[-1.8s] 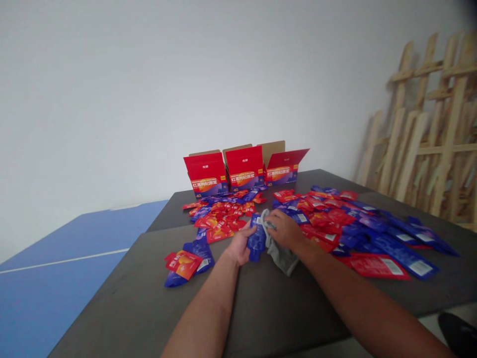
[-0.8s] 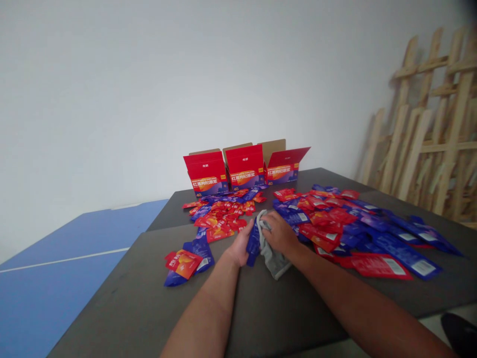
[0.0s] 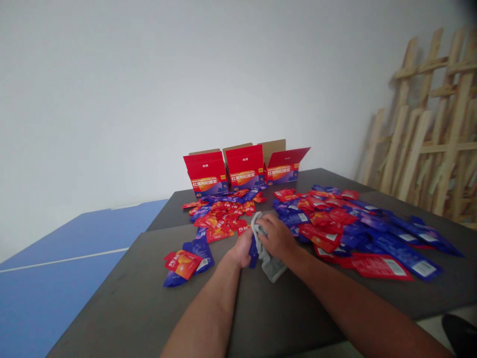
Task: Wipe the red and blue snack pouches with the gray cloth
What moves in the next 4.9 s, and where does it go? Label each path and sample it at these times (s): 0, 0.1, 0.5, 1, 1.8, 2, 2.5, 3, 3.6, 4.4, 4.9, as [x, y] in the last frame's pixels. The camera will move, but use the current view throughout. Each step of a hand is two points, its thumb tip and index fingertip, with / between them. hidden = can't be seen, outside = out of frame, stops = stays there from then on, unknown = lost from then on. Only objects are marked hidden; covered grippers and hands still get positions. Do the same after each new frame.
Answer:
gray cloth: [268, 257] [271, 254] [273, 238] [267, 252] [278, 246] [271, 254] [274, 253] [270, 256] [276, 254] [274, 252] [279, 236]
blue snack pouch: [253, 250] [256, 249] [246, 236] [244, 227] [255, 234] [249, 231] [254, 241] [249, 237] [254, 252] [241, 224] [260, 232]
left hand: [259, 224]/[268, 231] [260, 225]/[269, 232] [243, 219]/[256, 217] [242, 218]/[247, 213] [252, 221]/[262, 220] [243, 217]/[258, 218] [253, 221]/[265, 225] [245, 217]/[257, 218] [261, 227]/[271, 234] [232, 214]/[237, 210] [254, 222]/[264, 224]
right hand: [261, 233]/[255, 225] [266, 227]/[260, 220] [276, 215]/[273, 210] [265, 234]/[259, 228] [273, 221]/[269, 217] [262, 236]/[259, 231] [264, 230]/[258, 224] [260, 237]/[255, 232] [265, 222]/[263, 219] [260, 229]/[260, 231] [274, 212]/[273, 214]

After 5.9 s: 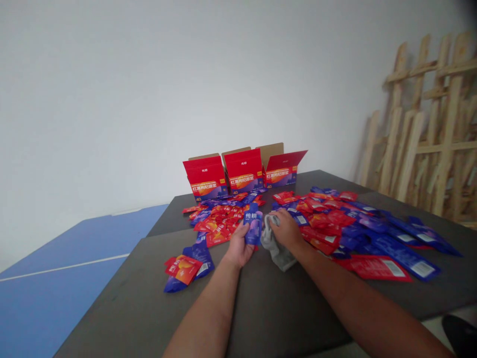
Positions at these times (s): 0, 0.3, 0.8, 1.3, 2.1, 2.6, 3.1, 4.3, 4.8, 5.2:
gray cloth: [276, 249] [273, 251] [273, 251] [273, 251] [273, 251] [273, 251] [273, 251] [275, 272] [281, 254] [269, 264]
blue snack pouch: [253, 226] [253, 225] [275, 203] hidden hidden hidden hidden hidden hidden hidden
red snack pouch: hidden hidden hidden hidden hidden [258, 201] [260, 205] [248, 234] [259, 246] [252, 230]
left hand: [251, 225]/[252, 218] [249, 223]/[250, 221] [247, 221]/[258, 222] [251, 222]/[261, 224] [264, 231]/[267, 227] [268, 235]/[269, 228] [262, 229]/[265, 227] [245, 220]/[258, 219] [260, 231]/[271, 232] [248, 223]/[261, 224]
right hand: [270, 221]/[267, 217] [260, 237]/[256, 219] [285, 212]/[273, 200] [344, 210]/[330, 205] [284, 207]/[283, 207] [256, 205]/[261, 198] [256, 205]/[262, 208] [257, 254]/[252, 246] [271, 227]/[268, 224] [259, 252]/[253, 249]

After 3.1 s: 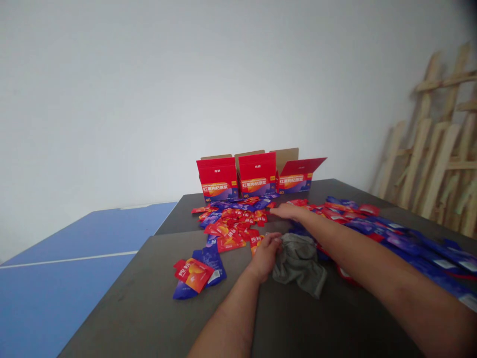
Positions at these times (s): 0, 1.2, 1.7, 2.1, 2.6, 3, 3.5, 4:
gray cloth: [299, 264] [302, 291] [306, 269] [296, 281] [303, 276] [301, 265] [298, 284] [299, 268]
red snack pouch: [274, 211] [264, 242] [275, 256] [267, 238] [274, 261] [269, 246] [269, 249] [274, 262]
left hand: [278, 238]/[281, 235] [261, 227]/[274, 226] [277, 240]/[288, 242] [263, 230]/[278, 232] [276, 236]/[288, 242] [264, 230]/[277, 232] [262, 228]/[281, 240] [282, 242]/[291, 245]
right hand: [270, 211]/[276, 214] [273, 265]/[267, 256] [287, 236]/[284, 232] [275, 263]/[269, 258] [282, 242]/[274, 235] [288, 238]/[279, 233] [271, 254]/[264, 250] [287, 234]/[279, 227]

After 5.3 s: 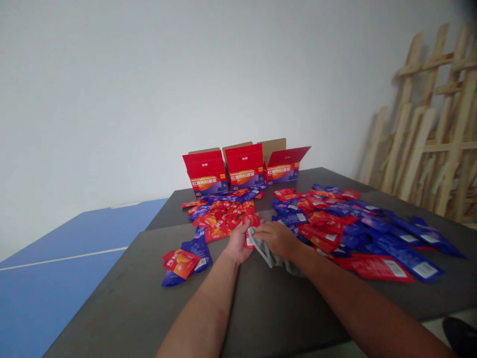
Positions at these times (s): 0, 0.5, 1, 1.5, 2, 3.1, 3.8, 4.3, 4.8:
gray cloth: [271, 258] [281, 248] [262, 261] [279, 252] [261, 265] [271, 259] stops
red snack pouch: [250, 230] [258, 236] [252, 222] [260, 242] hidden [254, 235] [316, 206] hidden hidden
left hand: [252, 221]/[259, 220] [257, 227]/[261, 226] [248, 217]/[264, 223] [262, 230]/[268, 228] unknown
right hand: [261, 240]/[253, 238] [277, 219]/[267, 214] [254, 245]/[246, 244] [276, 221]/[266, 215] [250, 252]/[242, 252] [256, 243]/[247, 230] [325, 215]/[315, 214] [295, 210]/[291, 207] [260, 202]/[257, 190]

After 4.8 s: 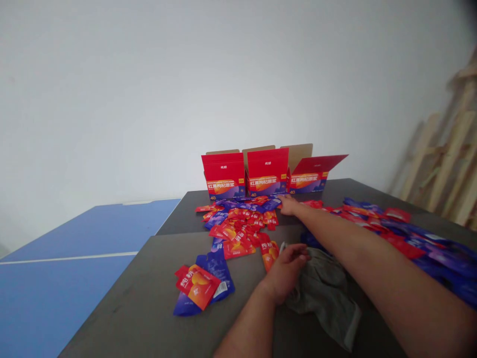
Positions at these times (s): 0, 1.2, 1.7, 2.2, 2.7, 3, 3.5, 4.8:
gray cloth: [322, 290] [322, 290] [317, 300] [327, 301] [335, 293] [316, 327] [326, 300] [328, 287]
blue snack pouch: [277, 202] [275, 237] [257, 237] [265, 248] [270, 249] [274, 250] [281, 254] [285, 263]
left hand: [307, 258]/[307, 248] [276, 234]/[286, 234] [254, 232]/[257, 231] [259, 236]/[254, 225] unknown
right hand: [281, 212]/[277, 198] [288, 254]/[284, 230] [290, 256]/[289, 244] [297, 255]/[293, 246] [304, 247]/[302, 242] [281, 286]/[280, 278] [288, 255]/[281, 249] [299, 242]/[294, 238]

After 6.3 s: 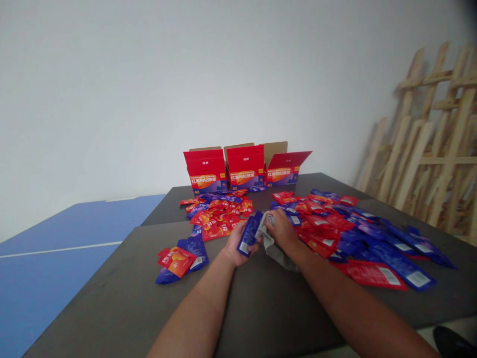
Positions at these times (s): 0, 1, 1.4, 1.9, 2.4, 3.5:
gray cloth: [274, 248] [265, 256] [271, 248] [260, 264] [269, 248] [268, 251]
blue snack pouch: [250, 234] [248, 224] [254, 235] [247, 226] [252, 238] [254, 244]
left hand: [249, 222]/[259, 225] [243, 216]/[256, 216] [254, 222]/[260, 222] [244, 217]/[258, 218] [250, 221]/[261, 225] [263, 231]/[265, 224]
right hand: [267, 218]/[266, 217] [256, 237]/[252, 233] [264, 225]/[258, 220] [249, 250]/[242, 253] [264, 223]/[256, 221] [259, 224]/[252, 219]

